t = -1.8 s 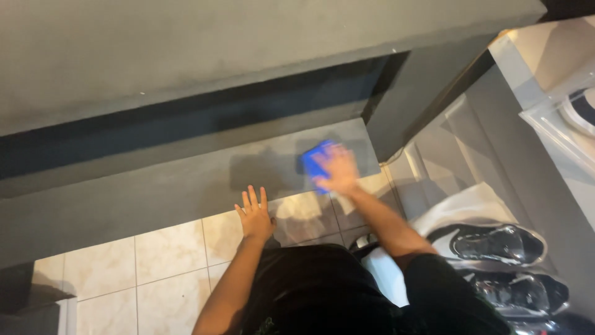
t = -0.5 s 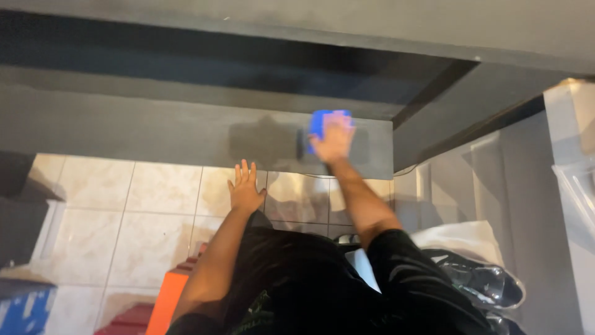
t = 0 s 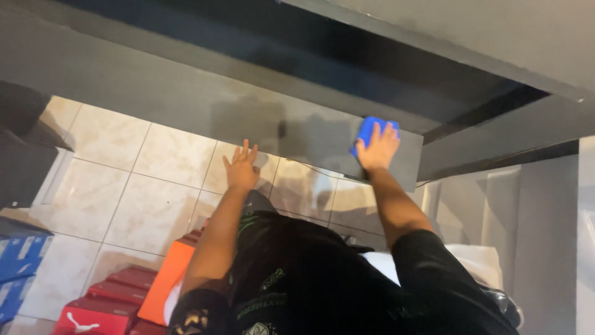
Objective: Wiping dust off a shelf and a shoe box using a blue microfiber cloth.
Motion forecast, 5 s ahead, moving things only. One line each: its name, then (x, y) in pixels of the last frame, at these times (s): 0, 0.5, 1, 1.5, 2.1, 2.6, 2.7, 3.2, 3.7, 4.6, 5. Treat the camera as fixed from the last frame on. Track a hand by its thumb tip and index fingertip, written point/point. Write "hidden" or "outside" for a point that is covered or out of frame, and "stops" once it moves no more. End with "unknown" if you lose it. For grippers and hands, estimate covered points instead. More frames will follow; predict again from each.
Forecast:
blue microfiber cloth: (376, 136) (337, 134) (250, 124) (312, 130) (232, 111) (271, 121) (243, 113) (239, 136) (272, 113) (250, 124) (206, 116)
left hand: (254, 169)/(257, 147) (246, 171)/(252, 151) (229, 162)/(236, 145) (229, 155)/(234, 141) (243, 164)/(253, 156) (212, 136)/(211, 125) (210, 135)/(209, 121) (211, 140)/(201, 131) (227, 140)/(215, 126) (249, 158)/(234, 139) (240, 160)/(233, 148)
right hand: (356, 141)/(372, 123) (320, 139)/(333, 118) (237, 138)/(240, 115) (300, 141)/(301, 116) (230, 128)/(220, 104) (269, 143)/(259, 118) (242, 137)/(231, 111) (240, 154)/(226, 133) (272, 130)/(258, 111) (257, 146)/(238, 126) (214, 135)/(194, 118)

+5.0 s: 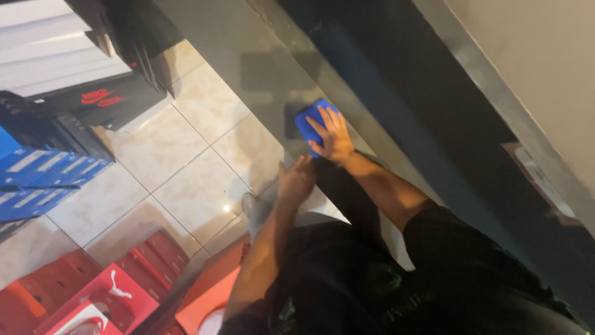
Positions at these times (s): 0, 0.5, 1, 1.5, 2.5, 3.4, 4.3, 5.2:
blue microfiber cloth: (317, 125) (326, 133) (292, 80) (305, 80) (263, 34) (251, 48) outside outside
left hand: (314, 175)/(314, 162) (277, 133)/(279, 119) (272, 99)/(267, 78) (266, 96)/(263, 77) (267, 88)/(244, 59) (230, 77)/(231, 58) (218, 21)/(216, 10) outside
right hand: (311, 143)/(307, 119) (316, 152)/(314, 125) (284, 95)/(283, 68) (292, 91)/(296, 66) (254, 56)/(251, 26) (234, 64)/(240, 38) (189, 7)/outside (192, 37)/(189, 3)

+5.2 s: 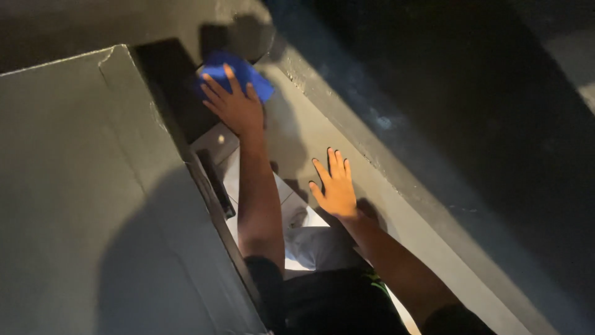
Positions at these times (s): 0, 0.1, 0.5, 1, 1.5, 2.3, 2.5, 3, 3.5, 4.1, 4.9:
blue microfiber cloth: (235, 80) (236, 80) (237, 78) (343, 114) (343, 131) (396, 177) (388, 166) (423, 196) (436, 183) (460, 211) (476, 245)
left hand: (252, 89)/(231, 71) (256, 89)/(238, 69) (255, 86)/(236, 68) (351, 133)/(347, 112) (348, 146)/(347, 128) (395, 196)/(414, 178) (394, 179)/(406, 166) (422, 210)/(439, 195) (437, 197)/(449, 180) (460, 228)/(469, 210) (466, 255)/(488, 242)
right hand: (310, 185)/(314, 160) (310, 185)/(314, 160) (307, 181)/(311, 158) (347, 165)/(354, 151) (368, 224)/(388, 210) (412, 248)/(439, 246) (414, 252)/(442, 249) (420, 251)/(448, 246) (463, 268)/(484, 271) (497, 328)/(523, 321) (488, 332)/(517, 317)

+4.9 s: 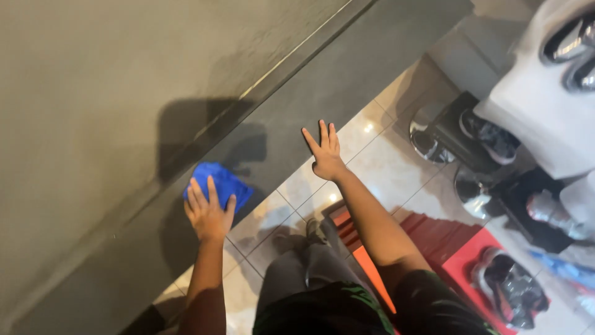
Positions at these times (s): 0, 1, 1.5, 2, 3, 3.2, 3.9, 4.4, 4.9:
blue microfiber cloth: (218, 189) (246, 173) (296, 112) (291, 168) (354, 120) (384, 82) (437, 150) (453, 193) (323, 252)
left hand: (233, 197)/(210, 178) (259, 194)/(240, 160) (310, 140)/(291, 97) (308, 196)/(289, 154) (365, 147)/(354, 103) (393, 108)/(381, 66) (425, 140)/(427, 140) (427, 179)/(439, 117) (273, 252)/(344, 211)
right hand: (322, 165)/(303, 131) (320, 167)/(306, 129) (295, 183)/(311, 145) (368, 182)/(388, 163) (386, 159)/(390, 145) (387, 161)/(389, 147) (432, 181)/(432, 167) (434, 224)/(449, 216) (260, 260)/(310, 247)

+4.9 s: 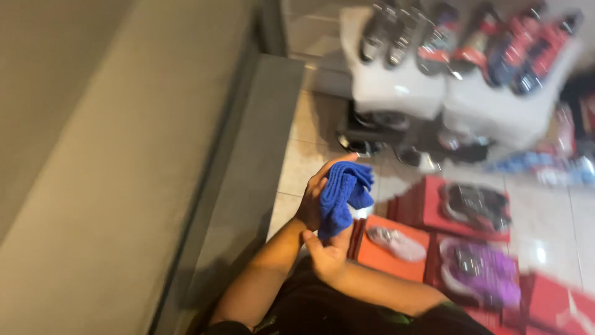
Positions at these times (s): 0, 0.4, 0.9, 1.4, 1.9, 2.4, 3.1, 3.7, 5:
blue microfiber cloth: (344, 195) (240, 312) outside outside outside outside outside outside outside
left hand: (321, 183)/(343, 157) (215, 316)/(214, 291) outside outside outside outside outside outside outside
right hand: (308, 235)/(335, 210) (258, 320)/(242, 303) outside outside outside outside outside outside outside

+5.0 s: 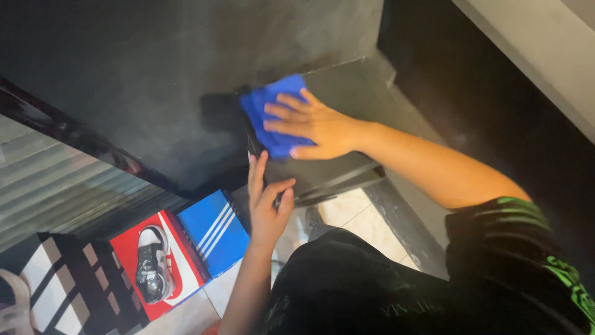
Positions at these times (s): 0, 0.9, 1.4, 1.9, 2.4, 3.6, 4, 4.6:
blue microfiber cloth: (280, 116) (331, 60) (292, 74) (299, 74) (341, 53) (266, 87) (357, 46) (333, 72)
black Jordan shoe box with gold logo: (327, 126) (355, 107) (353, 109) (356, 112) (349, 109) (351, 113) (350, 111) (358, 121)
left hand: (288, 190)/(293, 185) (325, 165)/(317, 150) (322, 165)/(314, 151) (321, 168)/(316, 155) (313, 164)/(311, 153) (315, 168)/(312, 156) (313, 169)/(311, 154) (320, 179)/(320, 167)
right hand: (294, 150)/(271, 124) (334, 67)/(316, 65) (297, 86)/(283, 87) (303, 83)/(287, 91) (337, 65)/(328, 64) (271, 93)/(262, 97) (358, 61)/(351, 62) (330, 86)/(332, 84)

